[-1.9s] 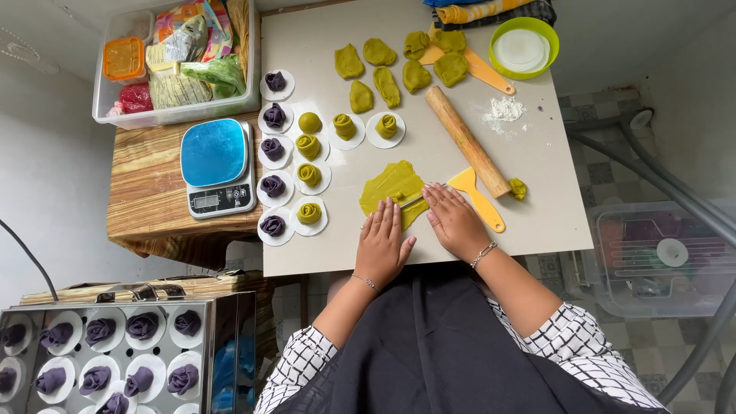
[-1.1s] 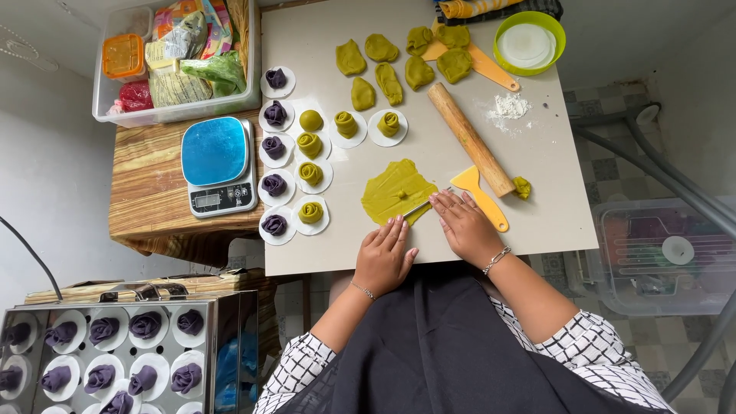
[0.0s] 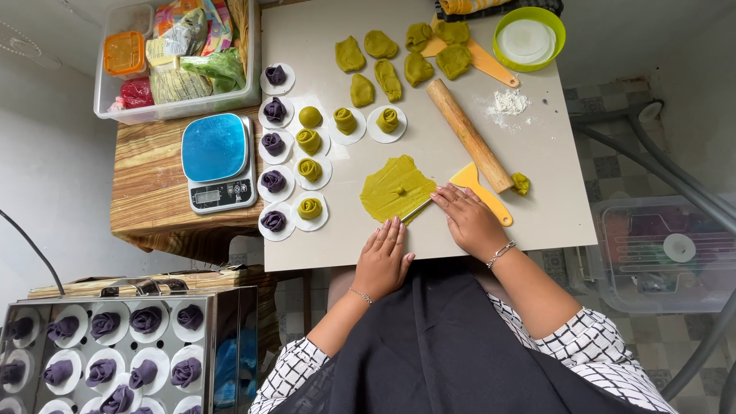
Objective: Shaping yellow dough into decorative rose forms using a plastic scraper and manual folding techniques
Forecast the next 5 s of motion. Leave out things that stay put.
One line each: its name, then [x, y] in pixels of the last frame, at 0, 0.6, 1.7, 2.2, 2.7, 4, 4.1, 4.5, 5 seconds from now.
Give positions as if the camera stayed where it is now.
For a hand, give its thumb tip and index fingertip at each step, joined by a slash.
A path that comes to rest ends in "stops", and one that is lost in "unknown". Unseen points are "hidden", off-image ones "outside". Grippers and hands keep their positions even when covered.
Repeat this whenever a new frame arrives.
thin metal rod: [417, 209] [421, 212] [414, 204] [418, 194] [422, 198] [429, 201] [428, 202] [426, 204] [440, 174]
left hand: [413, 254]/[405, 226] [420, 262]/[412, 234] [400, 253]/[405, 229] [418, 234]/[405, 206] [424, 243]/[417, 218] [425, 254]/[428, 227] [424, 254]/[428, 228] [411, 242]/[411, 217] [426, 236]/[426, 210]
right hand: [447, 215]/[431, 197] [457, 216]/[436, 202] [441, 182]/[445, 183] [439, 180]/[434, 179] [453, 192]/[432, 180] [465, 201]/[440, 189] [464, 201]/[443, 191] [455, 187]/[447, 187] [470, 201]/[467, 201]

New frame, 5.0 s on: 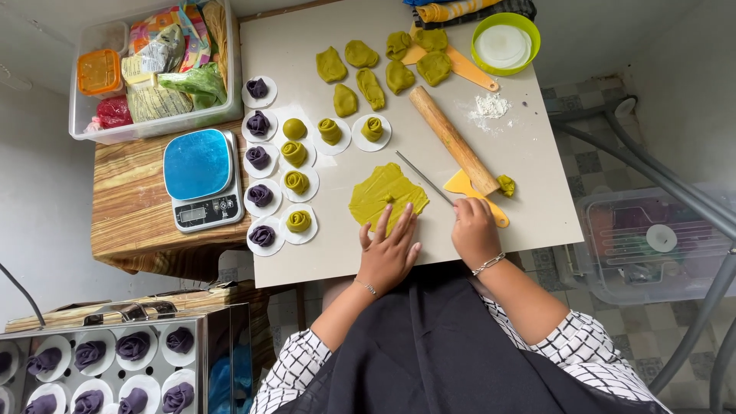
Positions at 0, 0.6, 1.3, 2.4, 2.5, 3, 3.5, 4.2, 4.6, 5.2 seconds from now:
yellow plastic scraper: [474, 195] [465, 186] [436, 212] [367, 135] [352, 128] [320, 139] [316, 138] [318, 138] [338, 143] [383, 147]
left hand: [417, 243]/[415, 217] [425, 233]/[423, 210] [374, 232]/[357, 207] [385, 221]/[347, 200] stops
right hand: [458, 206]/[455, 206] [476, 210]/[484, 211] [486, 216]/[490, 211] [449, 167]/[452, 168] [439, 162]/[443, 168] [403, 183]/[408, 182] [399, 183]/[404, 181] [397, 183]/[404, 185] [413, 183]/[420, 185] [449, 177]/[456, 178]

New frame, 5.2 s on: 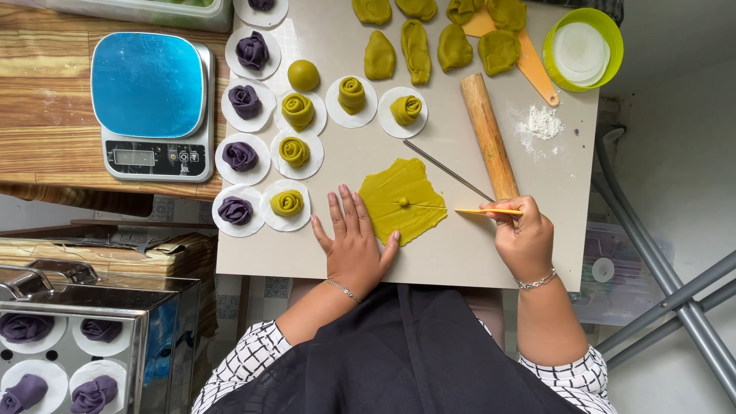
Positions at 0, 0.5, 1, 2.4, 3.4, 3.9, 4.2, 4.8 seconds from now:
yellow plastic scraper: [488, 212] [483, 190] [432, 177] [426, 162] [398, 194] [396, 195] [386, 200] [379, 202]
left hand: [397, 235]/[357, 196] [396, 236]/[356, 197] [395, 236]/[356, 197] [394, 236]/[355, 197] [392, 235]/[347, 199] stops
right hand: [489, 208]/[499, 214] [492, 188]/[506, 175] [442, 175]/[449, 158] [426, 162]/[438, 153] [409, 193]/[408, 188] [407, 195]/[405, 193] [389, 201]/[393, 199] [381, 204]/[386, 201]

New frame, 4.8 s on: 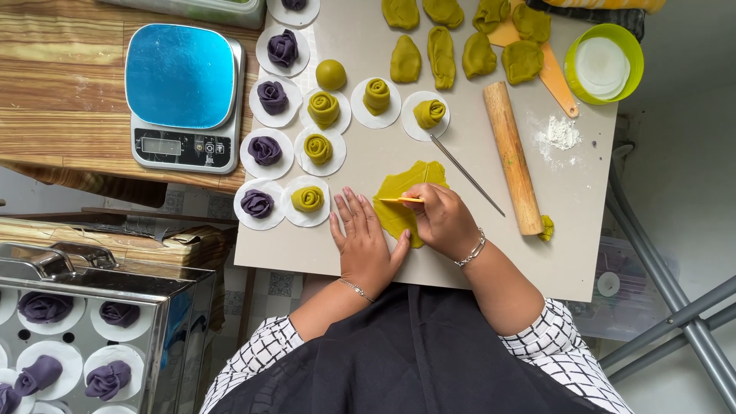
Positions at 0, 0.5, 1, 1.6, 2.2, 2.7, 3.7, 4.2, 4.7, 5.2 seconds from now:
yellow plastic scraper: [404, 200] [395, 180] [479, 230] [454, 233] [450, 232] [447, 238] [516, 282] [516, 267] [511, 260] [522, 265]
left hand: [408, 233]/[364, 197] [398, 235]/[355, 199] [401, 232]/[380, 198] [402, 232]/[378, 198] [401, 231]/[378, 198] [400, 231]/[378, 198] [422, 245]/[382, 199] [423, 254]/[387, 202] stops
right hand: [406, 202]/[410, 200] [412, 172]/[412, 176] [494, 231]/[505, 220] [461, 232]/[470, 230] [456, 228]/[462, 229] [452, 234]/[456, 237] [521, 286]/[510, 276] [490, 301]/[491, 286] [491, 279]/[515, 259] [538, 274]/[535, 269]

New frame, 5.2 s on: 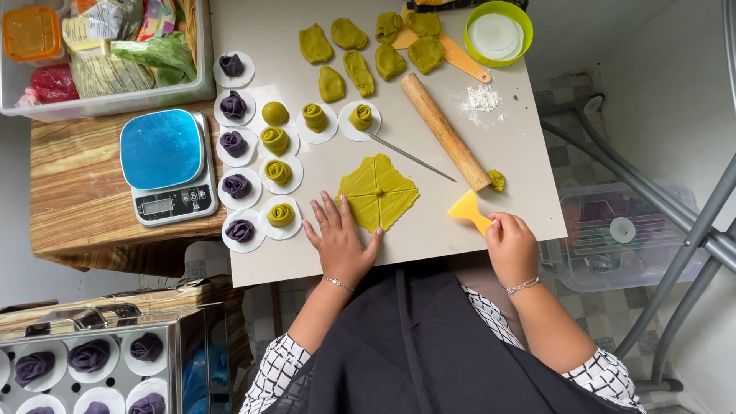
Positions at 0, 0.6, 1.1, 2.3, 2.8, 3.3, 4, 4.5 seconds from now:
yellow plastic scraper: [477, 217] [463, 214] [470, 214] [455, 208] [466, 221] [445, 177] [403, 142] [395, 142]
left hand: [379, 232]/[342, 197] [380, 232]/[343, 197] [379, 233]/[343, 198] [376, 231]/[344, 196] [370, 230]/[344, 197] [369, 229]/[342, 197] [368, 225]/[342, 195] [365, 224]/[342, 194]
right hand: [496, 222]/[493, 219] [473, 225]/[468, 215] [454, 260]/[447, 257] [457, 210]/[464, 201] [476, 228]/[479, 223] [460, 182]/[456, 171] [410, 130]/[410, 128] [399, 128]/[399, 129]

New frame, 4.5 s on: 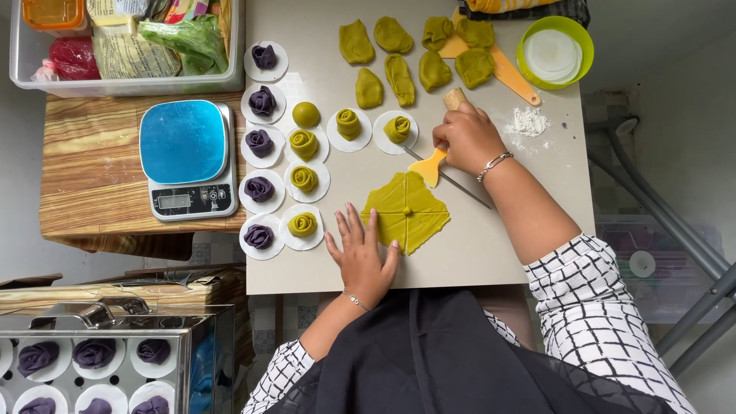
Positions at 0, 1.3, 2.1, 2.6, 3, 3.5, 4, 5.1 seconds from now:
yellow plastic scraper: [435, 161] [438, 179] [451, 177] [445, 186] [480, 199] [495, 241] stops
left hand: [393, 246]/[373, 210] [413, 188]/[414, 176] [415, 189]/[418, 179] [413, 191]/[417, 190] [411, 191]/[415, 190] [410, 192]/[413, 192] [404, 192]/[407, 191] [406, 215]/[408, 201]
right hand: [440, 145]/[440, 147] [440, 164]/[443, 165] [460, 157]/[463, 160] [448, 170]/[448, 171] [496, 189]/[496, 191] [438, 215]/[442, 199] [431, 209]/[433, 208] [422, 203]/[422, 200]

